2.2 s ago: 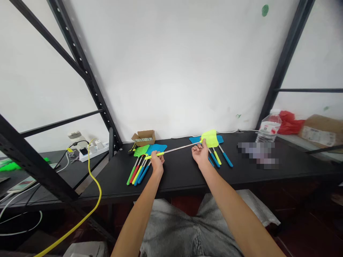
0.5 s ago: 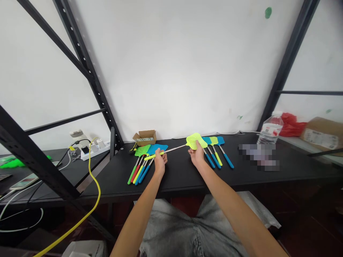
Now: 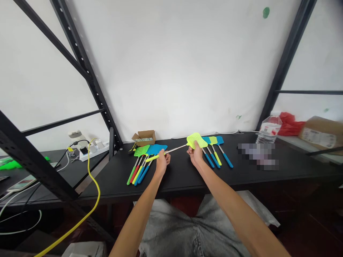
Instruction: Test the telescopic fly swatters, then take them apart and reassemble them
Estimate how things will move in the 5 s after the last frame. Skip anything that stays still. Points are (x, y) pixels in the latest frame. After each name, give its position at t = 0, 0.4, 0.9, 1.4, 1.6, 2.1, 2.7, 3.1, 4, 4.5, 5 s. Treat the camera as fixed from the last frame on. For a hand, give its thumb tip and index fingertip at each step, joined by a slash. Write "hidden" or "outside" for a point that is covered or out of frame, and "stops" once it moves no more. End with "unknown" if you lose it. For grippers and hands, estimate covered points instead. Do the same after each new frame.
yellow telescopic fly swatter: (178, 148) (178, 148) (174, 148) (180, 148) (181, 150) (191, 146) (186, 146) stops
left hand: (165, 148)/(165, 159) (164, 148)/(165, 159) (163, 148)/(165, 159) (172, 149)/(172, 159) (181, 156)/(177, 163) (181, 157)/(180, 157) (182, 159)/(179, 163) (181, 158)/(178, 160) (178, 154)/(179, 161) stops
right hand: (196, 139)/(193, 144) (193, 139)/(188, 143) (187, 141)/(180, 146) (183, 143)/(177, 147) (182, 144)/(178, 146) (190, 142)/(187, 142) (184, 143)/(179, 145) (185, 143)/(180, 144) (184, 145)/(180, 145) (183, 145)/(180, 145) (181, 147)/(180, 147)

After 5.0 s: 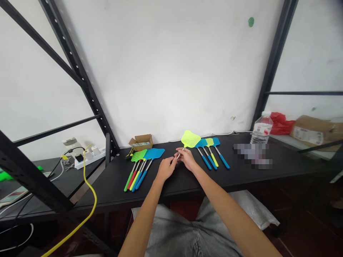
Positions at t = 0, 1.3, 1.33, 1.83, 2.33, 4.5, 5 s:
yellow telescopic fly swatter: (183, 149) (179, 148) (179, 148) (184, 150) (189, 152) stops
left hand: (176, 158)/(177, 165) (174, 157)/(174, 165) (174, 156)/(174, 165) (177, 160)/(177, 166) (177, 161)/(177, 166) (162, 163)/(159, 162) (161, 164)/(160, 162)
right hand: (178, 151)/(177, 150) (175, 152)/(173, 153) (174, 152)/(173, 154) (183, 150)/(182, 153) (189, 152)/(190, 153) unknown

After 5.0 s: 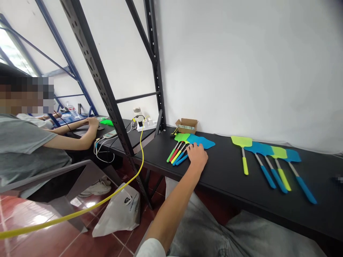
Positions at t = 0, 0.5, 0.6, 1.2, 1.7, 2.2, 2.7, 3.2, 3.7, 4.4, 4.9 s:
blue telescopic fly swatter: (193, 151) (198, 150) (201, 149) (216, 146) (215, 148) (216, 146) (215, 145) (214, 145) (214, 145) (217, 145) (224, 146)
left hand: (202, 151)/(201, 149) (203, 147)/(206, 144) (205, 145)/(208, 142) (217, 146)/(216, 144) (217, 146)/(215, 145) (216, 146)/(214, 144) (216, 146)/(214, 144) (215, 147)/(214, 145) (216, 146)/(214, 143) (217, 146)/(214, 144) (220, 149)/(219, 147)

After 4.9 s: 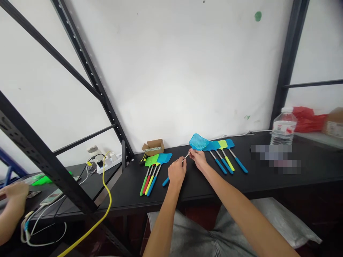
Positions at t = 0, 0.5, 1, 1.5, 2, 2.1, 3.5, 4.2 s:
blue telescopic fly swatter: (185, 158) (190, 157) (190, 157) (191, 155) (195, 154) (195, 155) (198, 149) (194, 151)
right hand: (190, 149)/(190, 151) (199, 145)/(199, 148) (187, 155)/(186, 160) (191, 149)/(190, 155) (203, 143)/(199, 149) (203, 143)/(200, 148) (196, 147)/(194, 151) (192, 151)/(189, 153)

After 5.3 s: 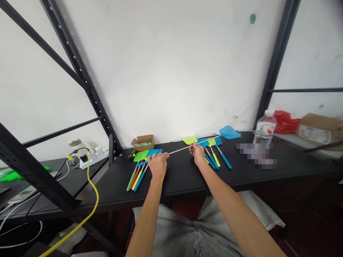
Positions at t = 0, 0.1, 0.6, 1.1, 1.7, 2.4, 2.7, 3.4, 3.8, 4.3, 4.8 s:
blue telescopic fly swatter: (187, 147) (187, 147) (184, 147) (174, 147) (160, 151) (154, 155) (152, 156) (156, 155) (163, 154) (174, 151) (171, 152)
left hand: (167, 155)/(167, 154) (166, 155)/(167, 154) (157, 155)/(159, 154) (176, 159)/(176, 157) (156, 151)/(161, 156) (159, 152)/(162, 158) (159, 152)/(162, 158) (155, 152)/(158, 158) (159, 152)/(162, 159) (159, 152)/(164, 160) (161, 152)/(164, 161)
right hand: (194, 140)/(191, 145) (195, 140)/(192, 145) (197, 139)/(193, 145) (189, 142)/(187, 144) (186, 143)/(183, 145) (181, 147)/(178, 150) (181, 146)/(178, 150) (190, 141)/(186, 146) (186, 143)/(183, 147) (186, 144)/(183, 148) (182, 146)/(180, 150)

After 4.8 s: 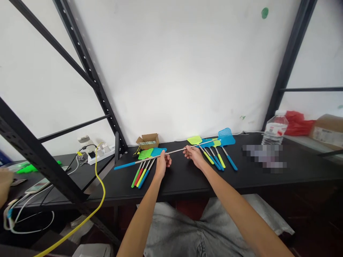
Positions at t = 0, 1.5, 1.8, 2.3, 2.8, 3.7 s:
blue telescopic fly swatter: (176, 151) (168, 155) (167, 156) (166, 156) (166, 157) (163, 157)
left hand: (166, 151)/(168, 160) (149, 154)/(153, 161) (152, 152)/(155, 161) (156, 152)/(158, 162) (164, 152)/(164, 163) (162, 150)/(162, 161)
right hand: (187, 146)/(184, 149) (212, 141)/(204, 148) (209, 142)/(203, 148) (204, 141)/(198, 147) (196, 141)/(189, 149) (209, 141)/(201, 144)

